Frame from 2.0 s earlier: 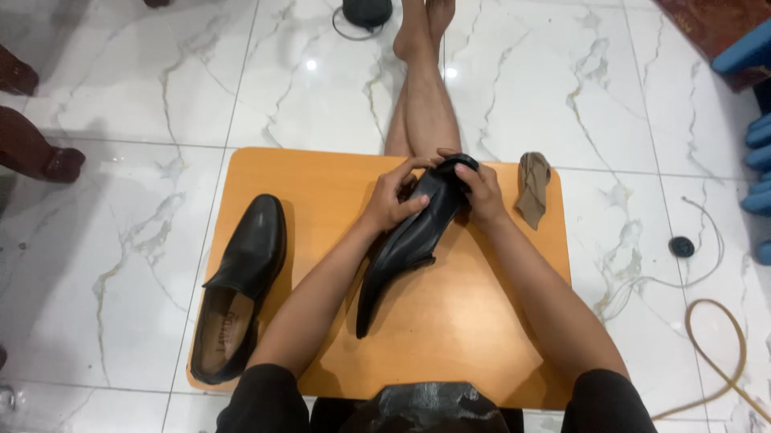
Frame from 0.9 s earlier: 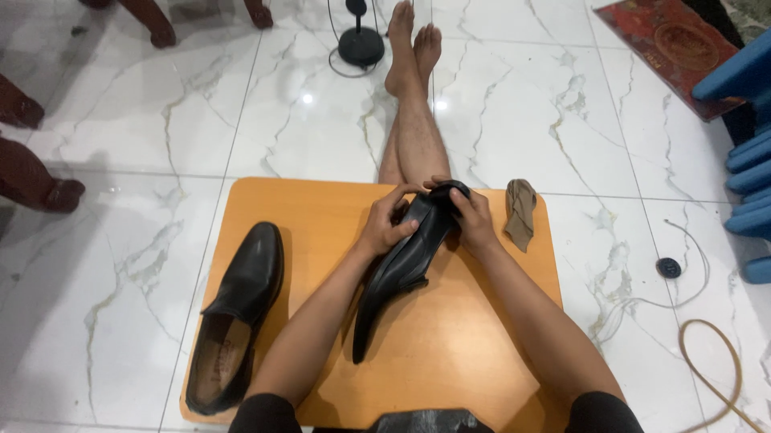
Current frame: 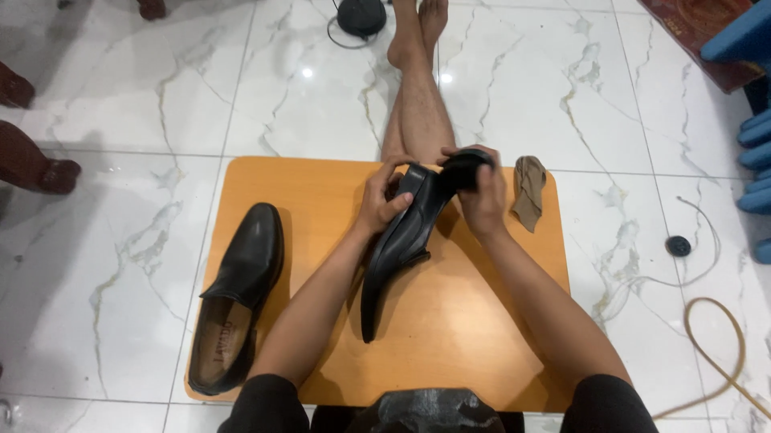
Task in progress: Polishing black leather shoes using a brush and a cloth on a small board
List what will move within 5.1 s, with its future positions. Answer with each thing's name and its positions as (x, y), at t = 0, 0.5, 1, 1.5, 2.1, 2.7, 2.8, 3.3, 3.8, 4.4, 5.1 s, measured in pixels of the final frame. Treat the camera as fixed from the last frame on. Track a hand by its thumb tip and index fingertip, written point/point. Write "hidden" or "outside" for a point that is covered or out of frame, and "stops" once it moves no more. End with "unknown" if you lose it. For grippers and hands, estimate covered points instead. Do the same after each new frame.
black oval shoe brush: (465, 168) (459, 162) (444, 164) (442, 164) (444, 167) (449, 174) (449, 178) (454, 173) (450, 172) (452, 173) (457, 176)
right hand: (487, 166)/(463, 155) (484, 153)/(461, 131) (457, 158)/(437, 157) (459, 161)/(434, 152) (464, 162)/(437, 156) (447, 176)/(440, 157) (450, 189)/(443, 159) (453, 182)/(446, 153) (464, 175)/(447, 155) (474, 167)/(447, 151) (485, 175)/(452, 150)

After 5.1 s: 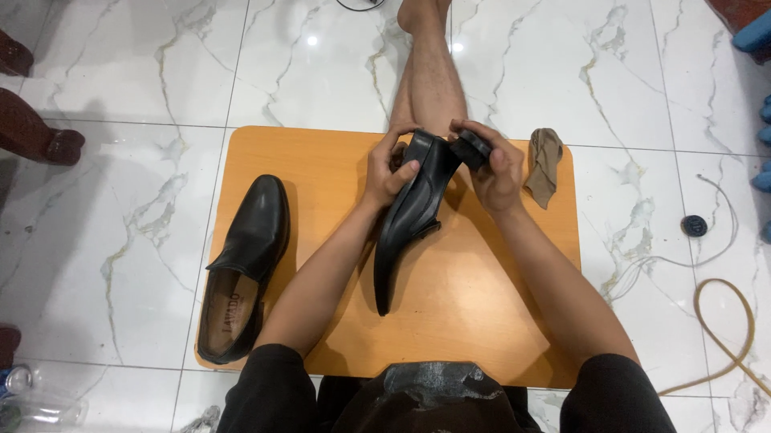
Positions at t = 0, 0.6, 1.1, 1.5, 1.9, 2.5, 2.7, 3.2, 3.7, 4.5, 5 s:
black leather loafer: (411, 213) (414, 212) (410, 215) (411, 214) (408, 217) (411, 220) (411, 220) (411, 222) (389, 208) (397, 205) (404, 210)
black oval shoe brush: (471, 148) (467, 149) (464, 145) (463, 142) (465, 149) (469, 151) (469, 151) (473, 148) (457, 197) (451, 222) (451, 222)
left hand: (419, 165)/(418, 128) (422, 166)/(421, 128) (418, 166)/(421, 129) (424, 167)/(424, 131) (423, 169)/(427, 135) (432, 173)/(431, 138) (431, 174)/(432, 139) (432, 175)/(432, 141) (392, 155)/(398, 122) (401, 157)/(413, 124) (412, 159)/(418, 123)
right hand: (502, 147)/(466, 121) (486, 158)/(457, 119) (487, 149)/(460, 114) (481, 141)/(461, 118) (484, 151)/(462, 118) (461, 148)/(457, 126) (465, 148)/(458, 128) (472, 141)/(468, 132) (458, 188)/(459, 165) (455, 294)/(474, 255) (457, 294)/(474, 251)

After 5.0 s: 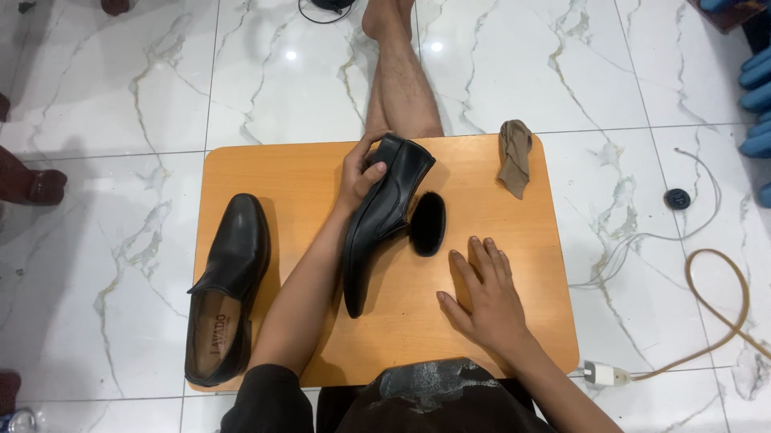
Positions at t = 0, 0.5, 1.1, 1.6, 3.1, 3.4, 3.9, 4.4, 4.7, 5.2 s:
black oval shoe brush: (428, 224) (428, 224) (418, 160) (444, 143) (432, 141) (425, 146) (431, 141) (428, 149) (426, 147) (430, 160)
left hand: (386, 165)/(391, 131) (403, 174)/(405, 144) (375, 156)/(390, 128) (379, 150)/(393, 134) (391, 166)/(384, 137) (376, 163)/(374, 137) (379, 159)/(376, 132) (388, 163)/(381, 135) (392, 162)/(382, 133) (392, 153)/(377, 126)
right hand: (439, 295)/(452, 252) (447, 295)/(459, 258) (408, 178)/(408, 135) (425, 136)/(445, 128) (445, 118)/(440, 147) (446, 121)/(420, 140) (452, 118)/(438, 145) (434, 137)/(423, 125) (432, 145)/(422, 122) (439, 162)/(420, 131)

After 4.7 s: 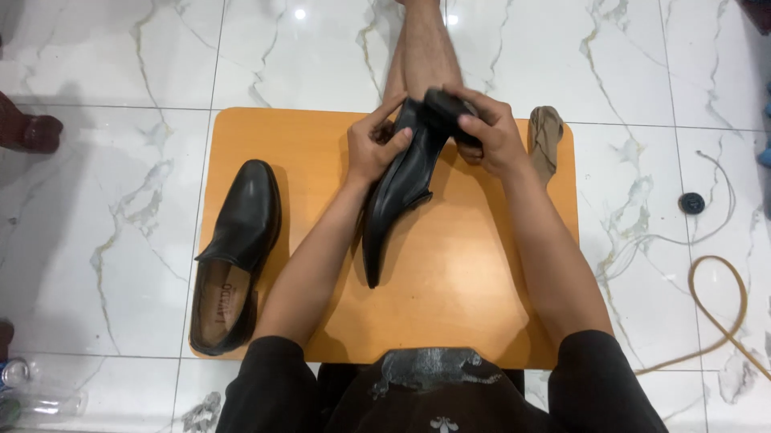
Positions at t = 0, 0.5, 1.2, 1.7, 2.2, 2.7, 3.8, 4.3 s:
black leather loafer: (400, 185) (402, 182) (398, 192) (393, 200) (397, 194) stops
black oval shoe brush: (452, 117) (456, 132) (444, 125) (434, 162) (445, 138) (449, 145) (444, 123) (446, 120)
right hand: (459, 115)/(449, 88) (466, 134)/(446, 98) (456, 104)/(442, 100) (432, 154)/(440, 140) (450, 123)/(455, 129) (450, 135)/(454, 131) (450, 106)/(447, 87) (452, 106)/(453, 79)

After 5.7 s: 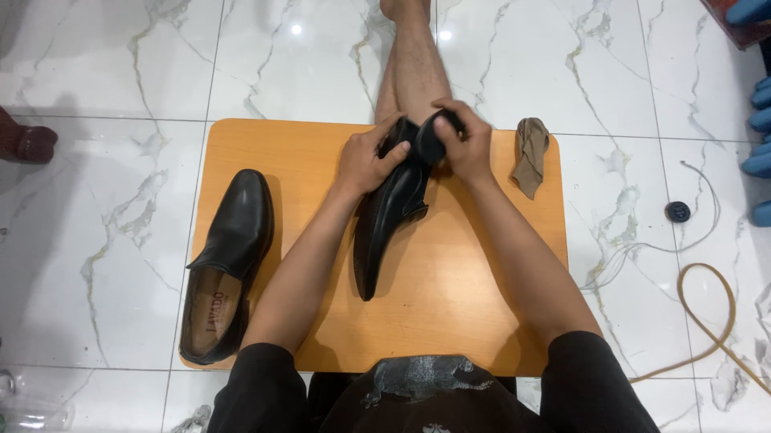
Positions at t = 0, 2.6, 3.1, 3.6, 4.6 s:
black leather loafer: (389, 204) (393, 206) (393, 206) (393, 206) (377, 219)
black oval shoe brush: (436, 137) (449, 137) (445, 135) (439, 138) (395, 204)
right hand: (437, 121)/(433, 107) (458, 116)/(452, 122) (455, 115)/(448, 123) (451, 117)/(446, 121) (385, 204)/(385, 161)

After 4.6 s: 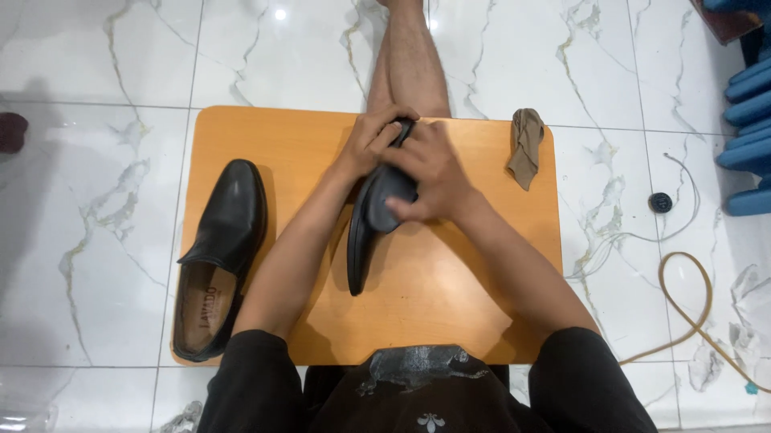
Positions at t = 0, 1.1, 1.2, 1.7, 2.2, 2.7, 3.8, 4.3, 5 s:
black leather loafer: (372, 210) (363, 201) (361, 201) (376, 197) (379, 193) (380, 190) (359, 204) (365, 197) (366, 197)
black oval shoe brush: (393, 196) (378, 257) (367, 300) (324, 315) (341, 340) (355, 349) (389, 165) (423, 134) (420, 142)
left hand: (397, 123)/(419, 117) (396, 124)/(417, 119) (395, 125)/(417, 121) (394, 128)/(414, 121) (389, 125)/(405, 115) (388, 123)/(404, 111) (392, 124)/(399, 129) (389, 131)/(407, 116) (389, 130)/(408, 115)
right hand: (383, 196)/(382, 152) (373, 185)/(367, 183) (370, 189)/(363, 188) (334, 368)/(316, 342) (330, 358)/(344, 346) (354, 378)/(329, 350) (361, 171)/(386, 148) (406, 139)/(426, 120) (405, 152)/(414, 122)

